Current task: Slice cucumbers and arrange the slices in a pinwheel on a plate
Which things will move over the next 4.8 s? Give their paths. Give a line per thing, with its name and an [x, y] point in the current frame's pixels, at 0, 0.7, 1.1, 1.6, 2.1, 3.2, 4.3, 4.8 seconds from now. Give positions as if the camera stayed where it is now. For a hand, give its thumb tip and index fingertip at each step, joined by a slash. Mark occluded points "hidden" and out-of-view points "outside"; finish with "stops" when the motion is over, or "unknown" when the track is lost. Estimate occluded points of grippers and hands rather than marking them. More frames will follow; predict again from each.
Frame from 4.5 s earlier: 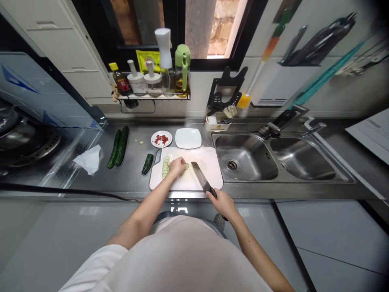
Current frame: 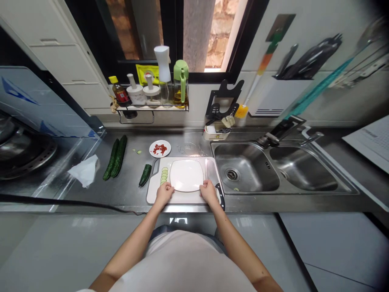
thin cucumber slice: hidden [163, 192] [163, 192] [163, 191] [162, 191] [176, 172] [178, 166] [183, 170]
left hand: [172, 188]/[172, 188] [162, 189]/[160, 189] [163, 189]/[159, 191] [163, 189]/[159, 189] [163, 192]/[159, 192] [178, 171]/[173, 167] [181, 168]/[177, 161] [184, 170]/[183, 165]
right hand: [202, 186]/[202, 183] [203, 185]/[206, 179] [204, 185]/[206, 178] [203, 182]/[204, 177] [204, 185]/[204, 180] [179, 169]/[178, 170] [183, 171]/[182, 172] [187, 171]/[185, 172]

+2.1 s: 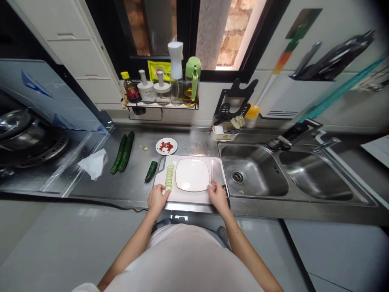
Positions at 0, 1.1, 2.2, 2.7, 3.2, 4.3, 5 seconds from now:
thin cucumber slice: [168, 189] [184, 171] [186, 165] [189, 169] [191, 170] [190, 167] [190, 164]
left hand: [168, 190]/[165, 189] [186, 170]/[181, 166] [189, 168]/[185, 160] [190, 170]/[189, 164] [189, 170]/[189, 166] [190, 168]/[189, 166] [190, 164]/[190, 161]
right hand: [210, 185]/[210, 180] [187, 169]/[186, 169] [191, 171]/[189, 172] [193, 170]/[191, 172] [194, 171]/[193, 172] [193, 173]/[192, 171] [193, 169]/[193, 168]

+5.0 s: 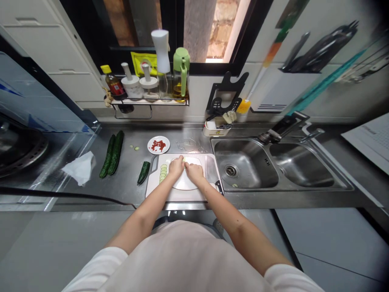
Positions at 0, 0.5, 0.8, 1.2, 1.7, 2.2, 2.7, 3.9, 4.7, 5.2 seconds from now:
thin cucumber slice: hidden hidden hidden hidden [162, 183] [162, 185] [160, 184] [179, 184] [177, 182] [178, 178]
left hand: [183, 162]/[183, 159] [183, 162]/[183, 159] [183, 162]/[183, 160] [184, 161]/[183, 157] [166, 180]/[163, 177] [163, 184]/[161, 184] [161, 185]/[161, 183] [175, 178]/[180, 179] [181, 184]/[178, 175] [182, 179]/[179, 169]
right hand: [186, 167]/[187, 166] [187, 167]/[186, 165] [187, 166]/[187, 165] [188, 167]/[187, 163] [195, 176]/[193, 173] [195, 178]/[192, 175] [193, 180]/[190, 177] [183, 182]/[180, 183] [181, 185]/[182, 187] [183, 181]/[184, 183]

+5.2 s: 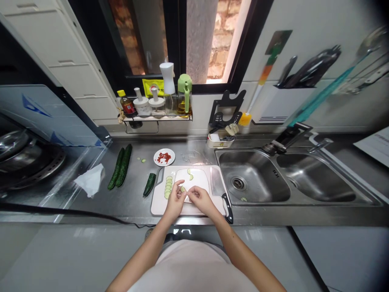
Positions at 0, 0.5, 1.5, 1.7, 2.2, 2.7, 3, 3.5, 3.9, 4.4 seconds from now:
thin cucumber slice: [183, 190] [184, 188] [190, 173] stops
left hand: [187, 191]/[184, 181] [186, 189]/[186, 181] [187, 174]/[187, 173] [187, 173]/[187, 173] [186, 173]/[187, 174] [186, 173]/[187, 173] [186, 173]/[187, 172] [188, 176]/[190, 176] stops
right hand: [187, 192]/[189, 195] [189, 189]/[190, 191] [195, 172]/[193, 172] [195, 171]/[192, 171] [195, 171]/[193, 172] [194, 171]/[193, 171] [195, 170]/[195, 170] [193, 175]/[193, 174] stops

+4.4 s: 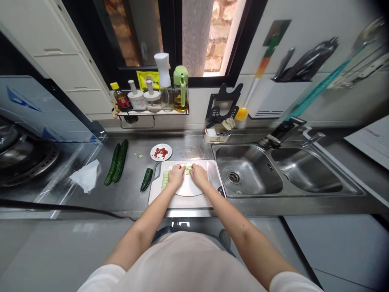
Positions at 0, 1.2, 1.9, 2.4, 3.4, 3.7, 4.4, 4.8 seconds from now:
thin cucumber slice: hidden hidden [165, 190] [165, 190] [163, 189] [163, 188] [185, 174] [186, 173]
left hand: [183, 171]/[186, 169] [179, 171]/[181, 167] [161, 186]/[162, 182] [164, 190]/[161, 189] [162, 189]/[161, 185] [162, 189]/[162, 186] [184, 175]/[183, 174] [184, 170]/[183, 170]
right hand: [191, 170]/[192, 169] [193, 170]/[194, 171] [191, 183]/[192, 185] [194, 186]/[194, 188] [195, 186]/[195, 189] [195, 186]/[195, 190] [189, 174]/[185, 171] [189, 172]/[187, 173]

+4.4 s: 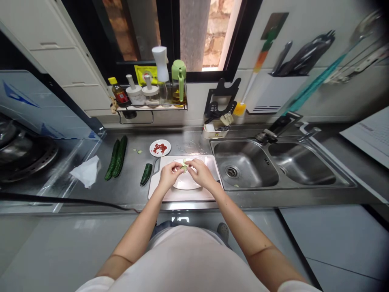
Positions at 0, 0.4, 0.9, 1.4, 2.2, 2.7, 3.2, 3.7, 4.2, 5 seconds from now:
thin cucumber slice: [184, 168] [185, 167] [187, 162] [188, 163] [195, 169] stops
left hand: [184, 169]/[182, 167] [183, 163]/[182, 164] [187, 164]/[185, 160] [190, 164]/[186, 157] [196, 170]/[194, 164] [194, 171]/[195, 166] stops
right hand: [188, 167]/[184, 165] [188, 165]/[186, 166] [190, 166]/[188, 166] [192, 167]/[191, 169] [199, 172]/[197, 174] [200, 172]/[199, 173] [199, 175]/[198, 174] stops

